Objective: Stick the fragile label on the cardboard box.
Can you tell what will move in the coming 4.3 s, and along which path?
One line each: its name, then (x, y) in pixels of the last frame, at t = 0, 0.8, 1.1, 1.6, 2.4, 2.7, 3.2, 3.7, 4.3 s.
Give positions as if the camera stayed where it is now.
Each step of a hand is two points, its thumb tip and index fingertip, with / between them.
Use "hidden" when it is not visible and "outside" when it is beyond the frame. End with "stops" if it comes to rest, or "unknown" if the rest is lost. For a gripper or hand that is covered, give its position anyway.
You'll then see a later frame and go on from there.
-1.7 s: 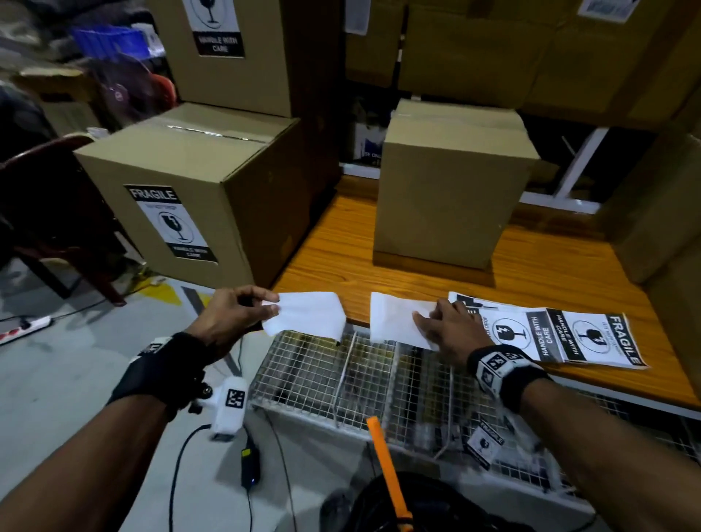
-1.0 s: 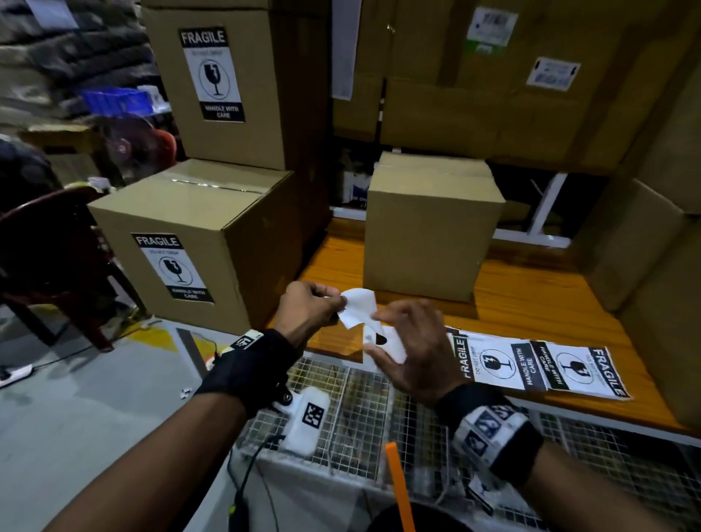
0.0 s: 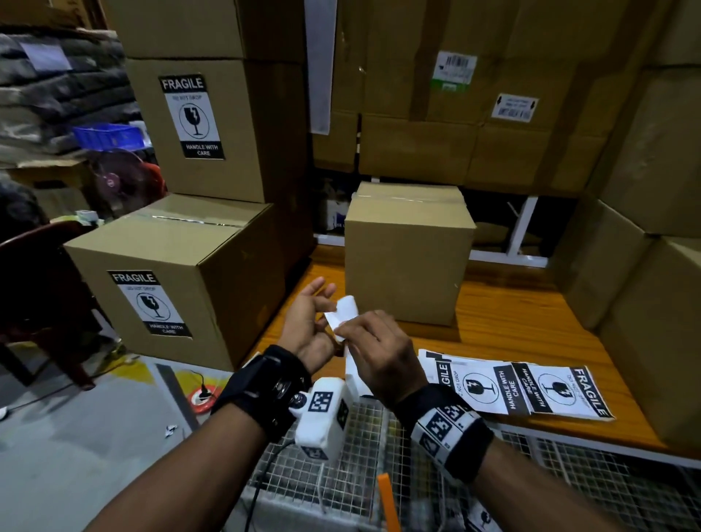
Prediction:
single fragile label: (343, 316) (392, 269) (402, 254) (398, 259) (397, 254) (396, 254) (395, 252) (392, 260) (392, 260)
left hand: (335, 309)/(329, 279) (389, 243)/(374, 260) (398, 249)/(380, 242) (401, 249)/(386, 217) (392, 248)/(390, 215) (383, 243)/(390, 216) (384, 241)/(389, 214) (381, 244)/(389, 215) (410, 245)/(399, 214)
right hand: (351, 330)/(342, 329) (408, 262)/(409, 256) (417, 251)/(418, 246) (411, 254)/(412, 249) (415, 245)/(426, 225) (418, 244)/(423, 220) (402, 263)/(410, 247) (405, 272)/(410, 265) (405, 257)/(406, 261)

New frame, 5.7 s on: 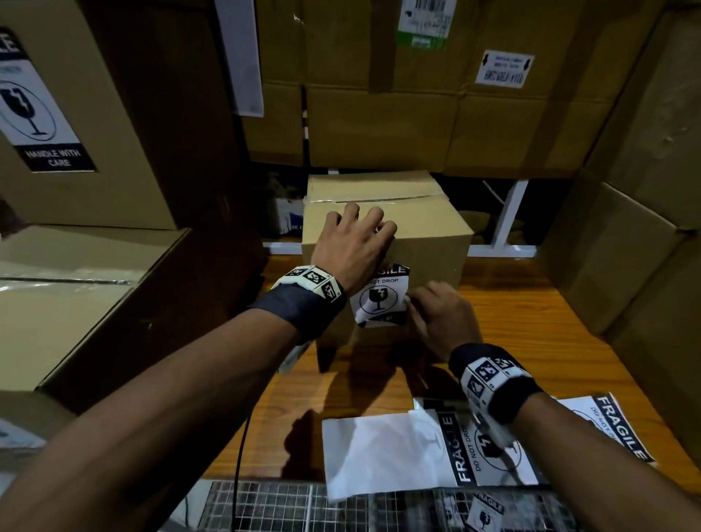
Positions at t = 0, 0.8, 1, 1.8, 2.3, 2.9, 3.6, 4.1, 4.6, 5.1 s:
single fragile label: (380, 296) (377, 296) (378, 298) (378, 294) (366, 293) stops
left hand: (388, 262)/(382, 227) (390, 257)/(382, 227) (389, 261)/(382, 227) (355, 250)/(375, 218) (348, 254)/(364, 220) (357, 264)/(363, 225) (369, 260)/(366, 224) (352, 257)/(365, 226) stops
right hand: (410, 304)/(414, 304) (401, 351)/(396, 344) (378, 344)/(374, 339) (378, 363)/(372, 355) (379, 286)/(384, 264) (414, 249)/(409, 229) (415, 257)/(394, 226) (360, 311)/(361, 307) (391, 353)/(388, 342) (415, 323)/(420, 311)

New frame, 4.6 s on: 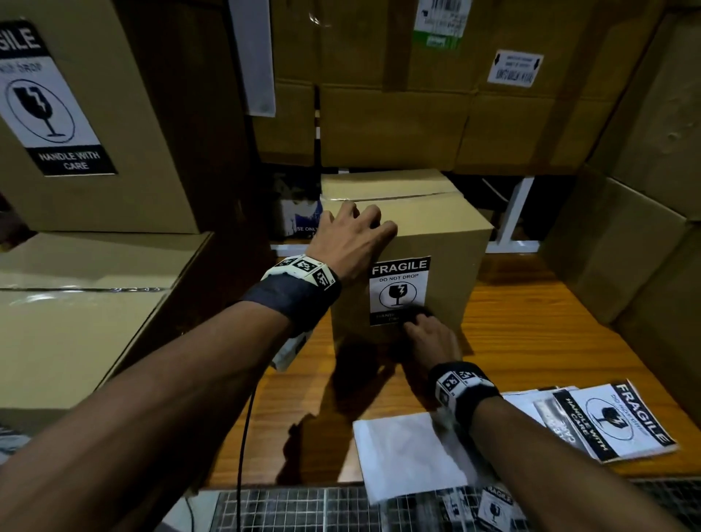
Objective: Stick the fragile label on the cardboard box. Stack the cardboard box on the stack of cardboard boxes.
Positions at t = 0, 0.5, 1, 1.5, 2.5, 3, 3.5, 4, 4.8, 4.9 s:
single fragile label: (399, 291) (399, 291) (399, 291) (399, 291) hidden hidden outside outside stops
small taped cardboard box: (403, 255) (403, 255) (403, 255) (395, 260) (329, 238) (39, 195) (86, 211) (93, 211) (68, 182) (68, 182)
left hand: (379, 251)/(388, 226) (379, 256)/(390, 224) (376, 256)/(389, 223) (348, 275)/(352, 231) unknown
right hand: (414, 352)/(411, 341) (437, 320)/(442, 308) (452, 255)/(460, 236) (444, 271)/(448, 223) unknown

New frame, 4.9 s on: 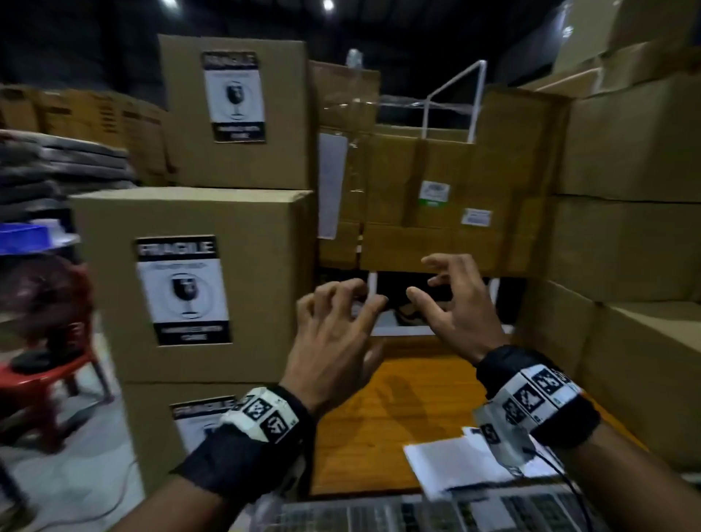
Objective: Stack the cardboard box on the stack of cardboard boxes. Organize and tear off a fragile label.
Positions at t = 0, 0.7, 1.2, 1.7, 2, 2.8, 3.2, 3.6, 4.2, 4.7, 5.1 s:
small taped cardboard box: (648, 378) (648, 378) (657, 391) (670, 393) (694, 379) (487, 327) (468, 337) (480, 336) stops
strip of fragile labels with blank backing end: (482, 463) (482, 463) (482, 463) (482, 463) (482, 463) (482, 463) (482, 463) (482, 463) (482, 463) (482, 463) (523, 458)
left hand: (383, 349)/(381, 301) outside outside outside outside (484, 340)/(484, 310) (451, 347)/(445, 318) (489, 354)/(476, 329) (578, 490)/(586, 458) (568, 483)/(559, 467) (519, 459)/(505, 442)
right hand: (413, 289)/(426, 262) outside outside outside outside (559, 333)/(551, 309) (513, 333)/(507, 314) (552, 361)/(551, 359) (585, 455)/(569, 453) (581, 448)/(567, 448) (565, 444)/(554, 441)

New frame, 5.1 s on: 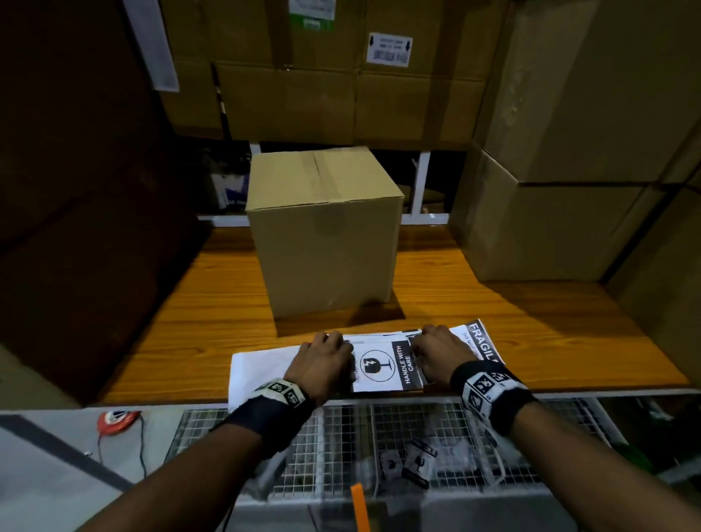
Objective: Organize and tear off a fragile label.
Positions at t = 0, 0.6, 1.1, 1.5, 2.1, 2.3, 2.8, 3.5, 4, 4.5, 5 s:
strip of fragile labels with blank backing end: (370, 365) (357, 365) (357, 367) (359, 366) (366, 369) (367, 368) (371, 361) (380, 385) outside stops
left hand: (352, 370)/(349, 351) (323, 387)/(317, 379) (317, 390)/(314, 381) (307, 402)/(312, 391) (318, 378)/(311, 371) (321, 376)/(312, 368) (323, 347)/(319, 326) (326, 357)/(328, 342) (323, 366)/(326, 364) (320, 380)/(322, 377) (320, 391)/(318, 377)
right hand: (419, 354)/(411, 350) (333, 380)/(344, 376) (334, 387)/(343, 374) (334, 402)/(337, 386) (356, 357)/(329, 343) (347, 346)/(331, 335) (343, 324)/(338, 326) (351, 360)/(345, 350) (345, 349)/(340, 343) (351, 382)/(350, 368) (379, 376)/(379, 365)

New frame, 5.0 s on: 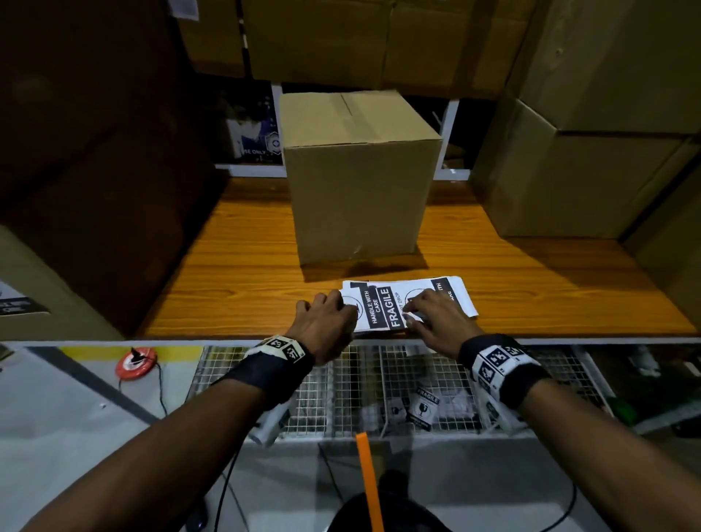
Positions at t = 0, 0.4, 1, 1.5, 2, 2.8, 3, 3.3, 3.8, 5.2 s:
strip of fragile labels with blank backing end: outside outside outside outside outside outside (354, 486) (339, 456) (365, 395) (441, 272)
left hand: (352, 331)/(350, 319) (339, 384)/(342, 353) (339, 500)/(331, 474) (343, 523)/(334, 498) (344, 516)/(337, 496) (334, 480)/(338, 473) (326, 446)/(331, 428) (322, 417)/(341, 375) (356, 266)/(353, 262) (479, 146)/(461, 178)
right hand: (408, 319)/(406, 310) (399, 396)/(398, 388) (380, 504)/(376, 489) (365, 520)/(360, 499) (367, 524)/(360, 507) (361, 476)/(365, 466) (407, 432)/(412, 395) (414, 364)/(410, 356) (434, 279)/(423, 265) (477, 190)/(458, 187)

